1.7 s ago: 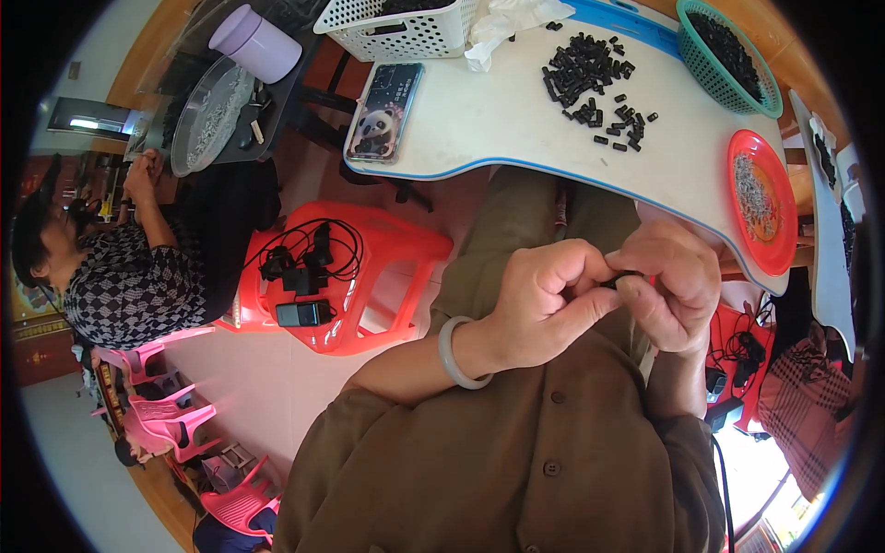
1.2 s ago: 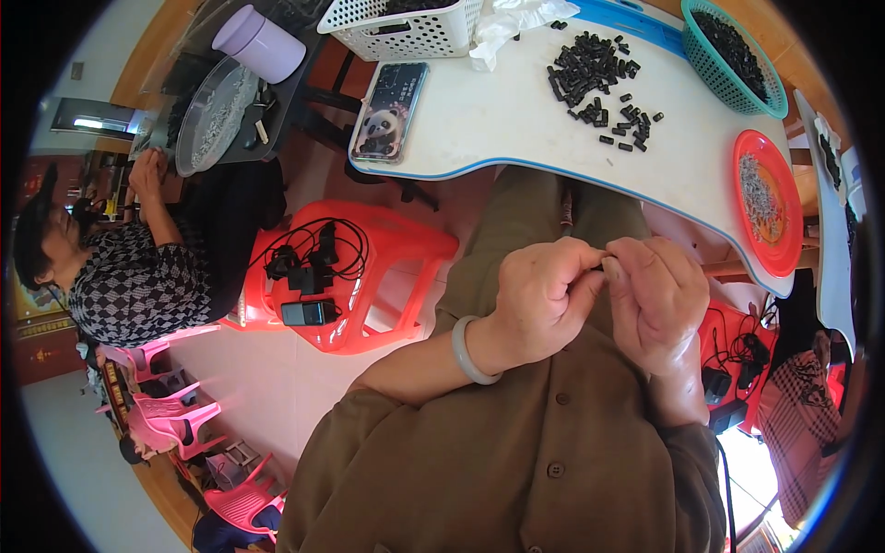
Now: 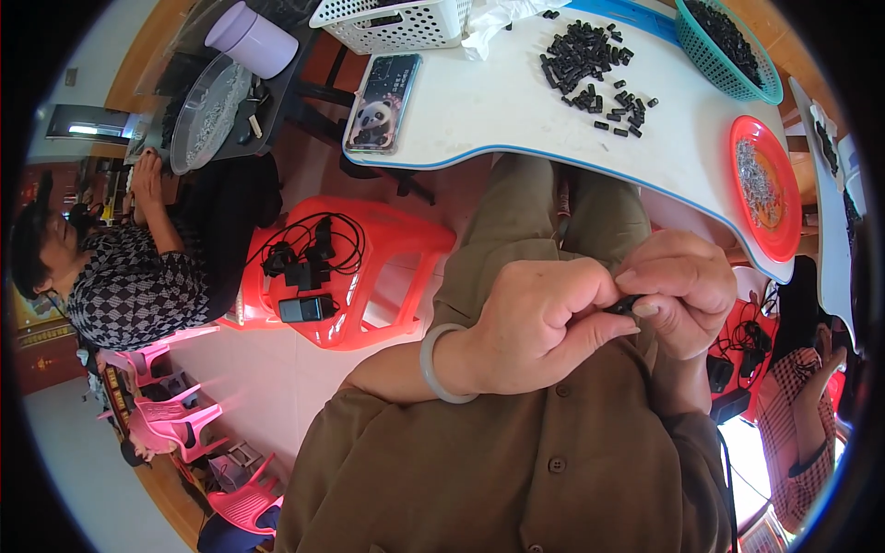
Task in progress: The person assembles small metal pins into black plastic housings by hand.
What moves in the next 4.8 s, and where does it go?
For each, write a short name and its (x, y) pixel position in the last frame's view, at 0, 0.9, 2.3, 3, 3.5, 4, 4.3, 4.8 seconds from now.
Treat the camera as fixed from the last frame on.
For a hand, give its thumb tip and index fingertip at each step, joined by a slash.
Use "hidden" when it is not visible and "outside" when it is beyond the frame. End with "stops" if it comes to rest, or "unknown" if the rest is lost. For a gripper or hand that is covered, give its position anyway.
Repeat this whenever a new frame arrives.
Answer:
small black plastic housing: (624, 304) (622, 287) hidden hidden hidden hidden hidden (646, 170)
left hand: (628, 333)/(605, 318) (622, 312)/(598, 302) (603, 262)/(608, 255) (589, 258)/(595, 250) (599, 251)/(594, 244) (600, 250)/(600, 250) (597, 253)/(597, 251) (584, 252)/(570, 211)
right hand: (636, 317)/(629, 285) (659, 320)/(622, 266) (594, 244)/(586, 260) (579, 237)/(580, 247) (589, 232)/(590, 253) (605, 240)/(590, 245) (604, 238)/(587, 245) (688, 156)/(636, 212)

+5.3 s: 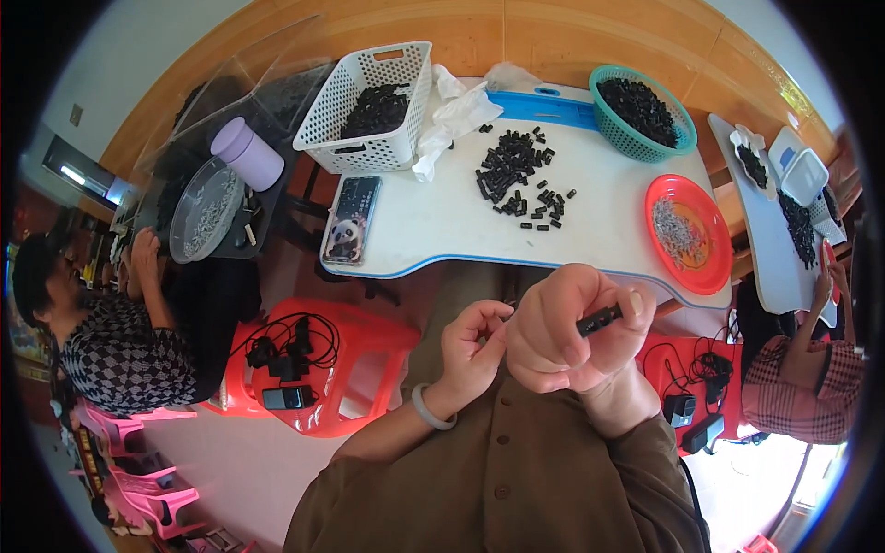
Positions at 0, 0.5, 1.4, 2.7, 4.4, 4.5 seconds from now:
small black plastic housing: (599, 319) (567, 308) hidden hidden hidden hidden
small black plastic housing: hidden hidden hidden (507, 203) (527, 274) (528, 276)
left hand: (509, 324)/(507, 312) (506, 321)/(507, 311) (508, 323)/(501, 317) (513, 319)/(506, 314) (514, 280)/(516, 295) (518, 282)/(520, 296)
right hand: (640, 291)/(576, 366) (596, 306)/(552, 338) (411, 108)/(414, 109) (518, 209)/(514, 203) (531, 281)/(527, 270) (538, 276)/(534, 265)

